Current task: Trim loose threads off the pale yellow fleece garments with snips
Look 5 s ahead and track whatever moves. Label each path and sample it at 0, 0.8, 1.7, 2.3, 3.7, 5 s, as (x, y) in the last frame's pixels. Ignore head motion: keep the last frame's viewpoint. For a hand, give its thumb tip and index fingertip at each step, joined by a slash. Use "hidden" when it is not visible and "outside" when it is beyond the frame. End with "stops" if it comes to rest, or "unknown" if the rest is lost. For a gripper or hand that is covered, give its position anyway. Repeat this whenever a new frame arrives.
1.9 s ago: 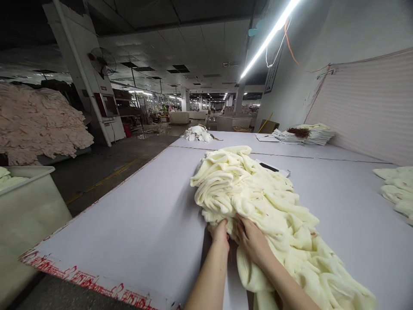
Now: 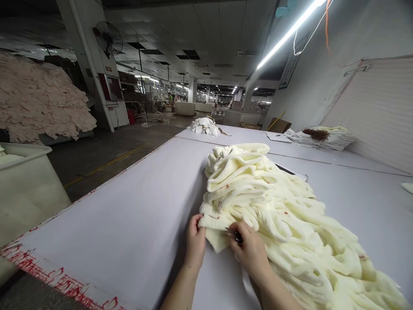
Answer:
black thread snips: (236, 235) (231, 230) (236, 235) (239, 230) (230, 226) outside
tied bundle of pale yellow fleece garments: (274, 217) (273, 217) (272, 218) (273, 218) (282, 224) (193, 207)
left hand: (209, 221)/(206, 216) (216, 229)/(212, 219) (217, 223)/(225, 219) (215, 222)/(223, 217) (202, 224)/(197, 214) (158, 222)/(145, 229)
right hand: (233, 237)/(229, 234) (226, 233)/(225, 228) (233, 236)/(230, 229) (235, 231)/(232, 227) (229, 226)/(225, 228) outside

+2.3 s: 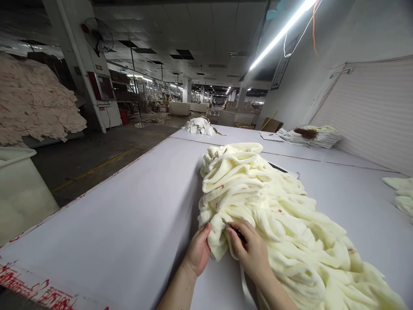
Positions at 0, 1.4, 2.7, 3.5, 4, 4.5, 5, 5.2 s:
black thread snips: (235, 230) (226, 227) outside outside outside outside outside outside
tied bundle of pale yellow fleece garments: (268, 217) (277, 223) (188, 209) (192, 234) (191, 240) (194, 237) (193, 232) (196, 232)
left hand: (211, 223)/(219, 217) (198, 226)/(193, 216) (152, 226)/(139, 234) outside outside/(246, 297) outside outside outside/(246, 297)
right hand: (231, 231)/(228, 227) (225, 227)/(221, 229) outside outside outside outside outside outside

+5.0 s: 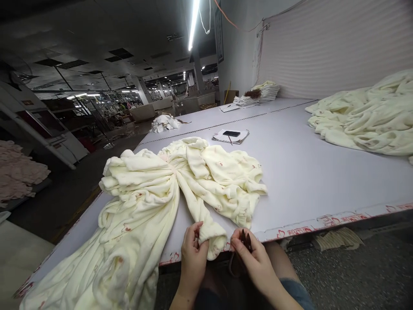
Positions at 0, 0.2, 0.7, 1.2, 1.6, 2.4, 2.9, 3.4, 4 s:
black thread snips: (245, 240) (233, 237) (226, 240) (226, 221) (223, 229) (222, 233) (246, 210) (237, 216) (239, 216)
tied bundle of pale yellow fleece garments: (160, 200) (160, 198) (159, 201) (159, 201) (161, 199) (163, 195) (166, 193) stops
left hand: (205, 238)/(203, 224) (205, 232)/(202, 218) (204, 228)/(203, 217) (209, 227)/(215, 227) (208, 225)/(215, 221) (198, 240)/(195, 242) (238, 227)/(233, 224) (220, 220)/(226, 214) (218, 218)/(221, 213)
right hand: (234, 238)/(232, 245) (222, 237)/(222, 224) (217, 237)/(216, 231) (222, 221)/(225, 222) (223, 230)/(218, 227) (222, 234)/(216, 233) (239, 208)/(239, 212) (234, 218)/(225, 214) (232, 217)/(229, 212)

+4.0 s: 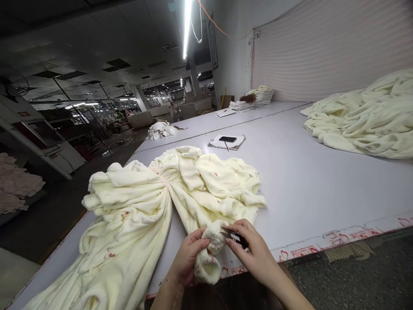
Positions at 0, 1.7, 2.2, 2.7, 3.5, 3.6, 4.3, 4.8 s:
black thread snips: (236, 237) hidden (229, 210) (235, 221) (240, 224) (239, 224) (240, 222) (245, 233)
left hand: (212, 241)/(216, 233) (223, 218)/(217, 217) (216, 216)/(207, 203) (212, 213)/(214, 210) (220, 214)/(221, 213) (221, 215)/(222, 213) (224, 215)/(226, 213) (214, 226)/(219, 223)

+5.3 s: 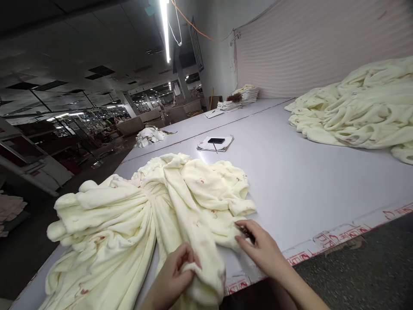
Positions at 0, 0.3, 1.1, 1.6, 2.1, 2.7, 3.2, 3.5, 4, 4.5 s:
black thread snips: (247, 232) (247, 220) (235, 236) (235, 241) (236, 237) (234, 236) (251, 206) (247, 217) (244, 220) (245, 228)
left hand: (192, 272)/(194, 269) (215, 269)/(213, 257) (219, 245)/(219, 229) (212, 234)/(216, 227) (212, 234)/(217, 227) (215, 235)/(220, 227) (219, 260)/(217, 253) (228, 218)/(227, 211) (226, 225)/(230, 224) (221, 221)/(231, 218)
right hand: (239, 234)/(233, 225) (245, 220)/(242, 223) (235, 238)/(230, 231) (232, 242)/(227, 237) (229, 237)/(225, 236) (228, 236)/(225, 235) (253, 210)/(248, 207) (245, 219)/(241, 217) (245, 222)/(241, 219) (241, 227)/(236, 226)

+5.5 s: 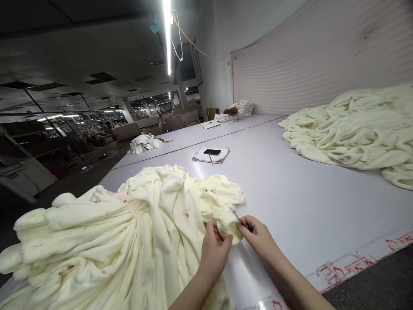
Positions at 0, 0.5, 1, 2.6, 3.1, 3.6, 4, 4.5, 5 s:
black thread snips: (244, 223) (233, 224) (231, 244) (212, 185) (217, 191) (221, 198) (260, 209) (262, 223) (257, 243)
tied bundle of pale yellow fleece garments: (128, 239) (126, 241) (126, 244) (144, 225) (140, 229) (129, 257) (122, 260) (125, 259) (127, 258)
left hand: (229, 235)/(224, 228) (217, 241)/(219, 242) (211, 238)/(219, 244) unknown
right hand: (240, 221)/(242, 229) (235, 228)/(232, 226) (229, 244)/(223, 238) (209, 186)/(209, 189) (211, 184)/(211, 184) (219, 203)/(221, 200) (256, 212)/(247, 211) (253, 229)/(252, 235) (251, 246)/(248, 238)

